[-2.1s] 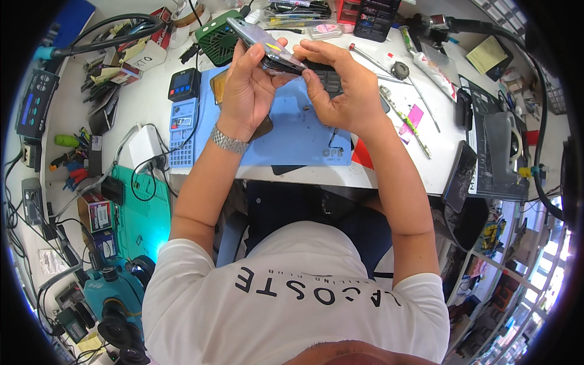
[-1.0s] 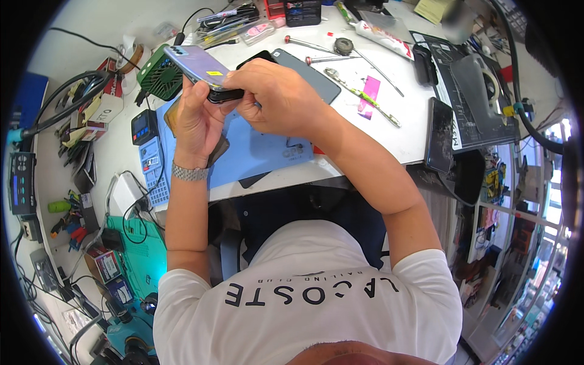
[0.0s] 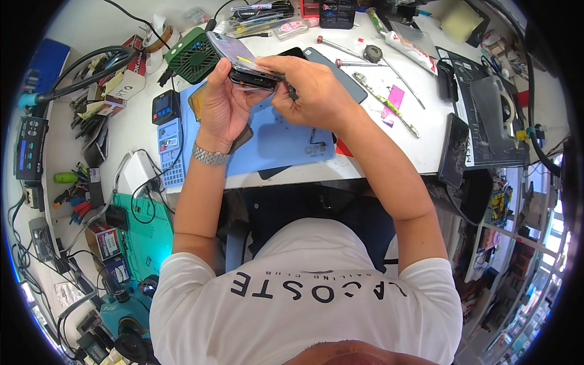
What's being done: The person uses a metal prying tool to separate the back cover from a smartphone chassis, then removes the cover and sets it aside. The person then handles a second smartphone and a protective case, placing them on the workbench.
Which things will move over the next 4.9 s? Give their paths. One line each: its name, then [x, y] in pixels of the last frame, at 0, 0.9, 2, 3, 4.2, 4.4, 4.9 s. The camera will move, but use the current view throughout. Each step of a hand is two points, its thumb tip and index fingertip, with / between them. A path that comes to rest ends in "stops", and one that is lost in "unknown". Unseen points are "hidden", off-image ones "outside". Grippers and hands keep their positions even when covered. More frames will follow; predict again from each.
silver iridescent smartphone body: [239, 60] [217, 57] [220, 54] [225, 56] [288, 62] [291, 64] [296, 68]
display panel with yellow sticker: hidden [227, 84] [226, 81] [230, 90] [278, 66] [281, 67] [287, 70]
metal prying tool: [402, 82] [402, 82] [390, 71] [301, 103] [311, 61] stops
left hand: [215, 60]/[249, 56] [180, 72]/[224, 45] [177, 72]/[235, 44] [181, 72]/[234, 47] [309, 116]/[255, 32] [310, 118]/[260, 33] [312, 125]/[266, 37]
right hand: [279, 82]/[262, 62] [302, 46]/[301, 32] [364, 67]/[372, 57] [299, 91]/[303, 90] [286, 78]/[285, 51] [289, 79]/[280, 59] [293, 78]/[280, 66]

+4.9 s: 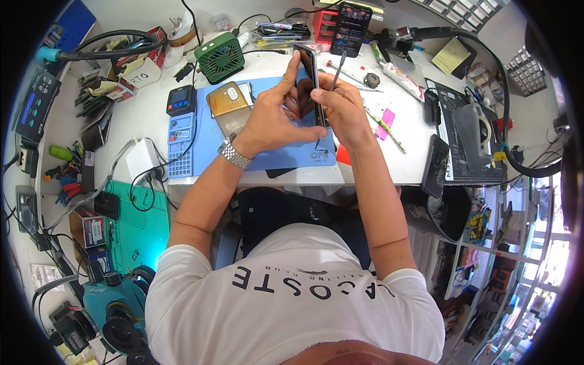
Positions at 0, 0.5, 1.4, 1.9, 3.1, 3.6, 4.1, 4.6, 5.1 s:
silver iridescent smartphone body: [316, 83] [319, 84] [330, 83] [330, 84] [260, 126] [251, 126] [246, 123] stops
display panel with yellow sticker: [308, 84] [308, 85] [292, 85] [291, 85] [291, 134] [291, 134] [291, 134] [291, 134] [288, 129]
metal prying tool: [335, 80] [335, 81] [359, 73] [363, 72] [289, 90] [291, 115] [287, 133] [286, 135] [293, 131]
left hand: [322, 132]/[294, 53] [319, 132]/[297, 53] [298, 103]/[304, 70] [300, 117]/[303, 78] [272, 140]/[253, 104] [281, 136]/[250, 100] [269, 140]/[252, 101] [264, 140]/[257, 106] [268, 135]/[247, 97]
right hand: [315, 90]/[302, 80] [314, 94]/[308, 69] [336, 77]/[330, 61] [340, 75]/[325, 61] [262, 106]/[280, 100] [286, 135]/[278, 118] [279, 163]/[279, 134] [284, 162]/[279, 132] [299, 152]/[289, 128]

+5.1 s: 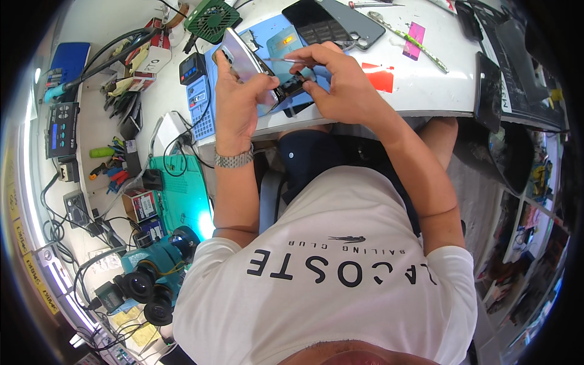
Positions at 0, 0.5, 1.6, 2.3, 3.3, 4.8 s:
silver iridescent smartphone body: [249, 67] [242, 66] [237, 80] [236, 79] [241, 80] [241, 80]
metal prying tool: [292, 61] [323, 48] [396, 51] stops
left hand: [269, 73]/[242, 44] [269, 87]/[211, 59] [255, 83]/[215, 77] [258, 101]/[227, 95] [289, 99]/[275, 88] [309, 100]/[302, 96]
right hand: [313, 84]/[290, 60] [345, 72]/[331, 46] [341, 68]/[351, 65] [325, 74]/[333, 67] unknown

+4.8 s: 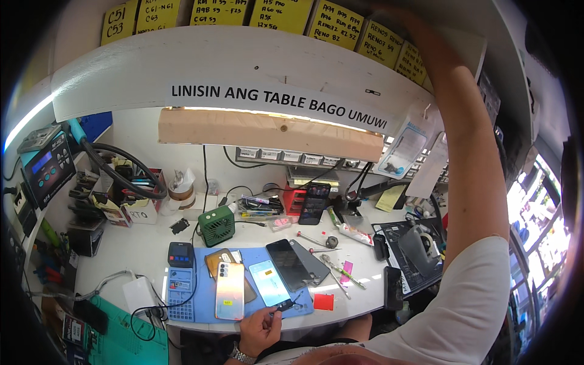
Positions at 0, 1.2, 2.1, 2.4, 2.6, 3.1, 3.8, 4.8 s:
bubble wrap sleeve: hidden [476, 221] [314, 325] [272, 310] [235, 288] [178, 270] [172, 281] [197, 288]
display panel with white label and green tab: hidden hidden [327, 321] [345, 295] [353, 291] [358, 305] [351, 290] [347, 292]
left hand: [278, 315]/[274, 311] [293, 324]/[294, 307] [278, 335]/[275, 336] [229, 323]/[231, 319] [199, 311]/[201, 307] [163, 304]/[166, 301] [182, 309]/[186, 301] [224, 319]/[202, 310]
right hand: [371, 7]/[373, 3] [467, 248]/[483, 228] [350, 310]/[346, 308] [368, 286]/[363, 287] [371, 279]/[365, 280] [359, 281]/[356, 279] [352, 265]/[351, 264] [265, 307]/[281, 286]

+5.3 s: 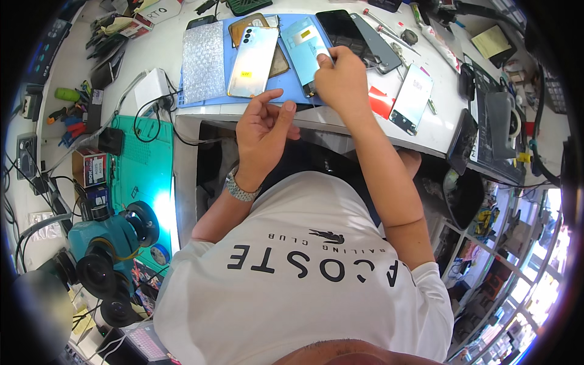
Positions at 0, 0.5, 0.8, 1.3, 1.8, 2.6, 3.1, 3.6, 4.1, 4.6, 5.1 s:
display panel with yellow sticker: [308, 56] [333, 49] [328, 52] [299, 48] [301, 54] [331, 67] [334, 75] [355, 95] [360, 87] [379, 66] [377, 51]
bubble wrap sleeve: [203, 62] [203, 62] [203, 62] [203, 62] [203, 62] [203, 62] [203, 62] [203, 62] [203, 62] [195, 42] [229, 56]
left hand: [292, 107]/[283, 92] [319, 101]/[311, 91] [310, 95]/[300, 69] [302, 78]/[297, 72] [303, 77]/[298, 73] [315, 100]/[312, 89] [316, 108]/[314, 95] [328, 122]/[325, 108] [301, 84]/[283, 68] [220, 45]/[160, 48] [216, 30]/[229, 27]
right hand: [320, 57]/[330, 53] [340, 55]/[337, 56] [340, 62]/[337, 60] [322, 96]/[323, 91] [327, 97]/[329, 95] [392, 66]/[393, 65] [424, 70]/[422, 61] [384, 62]/[380, 64] [385, 71]/[386, 61] [414, 71]/[417, 64] [415, 83]/[424, 71]

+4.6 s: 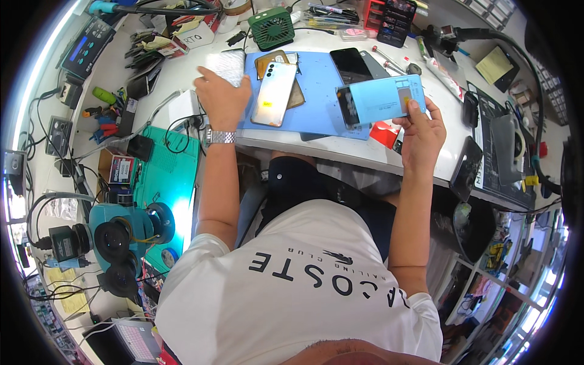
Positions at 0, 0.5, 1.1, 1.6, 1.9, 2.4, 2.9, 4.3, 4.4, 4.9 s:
display panel with yellow sticker: [381, 99] [376, 86] [410, 78] [399, 83] [410, 86] [396, 93] [386, 103] [325, 118] [278, 81] [221, 71]
bubble wrap sleeve: [225, 71] [253, 87] [323, 103] [322, 103] [321, 105] [323, 109] [325, 108] [327, 117] [280, 79] [222, 69]
display panel with white label and green tab: [400, 139] [400, 139] [400, 139] [400, 139] [400, 139] [400, 139] [400, 139] [400, 139] [400, 139] [414, 126]
left hand: [247, 77]/[195, 72] [244, 64]/[255, 62] [319, 130]/[309, 70] [322, 132]/[309, 72] [315, 131]/[308, 75] [315, 135]/[312, 79] [312, 134]/[311, 80] [318, 137]/[309, 82] [287, 104]/[258, 59] [243, 76]/[209, 62]
right hand: [413, 102]/[418, 95] [409, 111]/[420, 101] [442, 112]/[451, 104] [429, 109]/[441, 104] [439, 112]/[451, 106] [427, 111]/[440, 104] [406, 127]/[434, 122] [359, 124]/[359, 117] [375, 120]/[376, 115] [403, 134]/[436, 129]

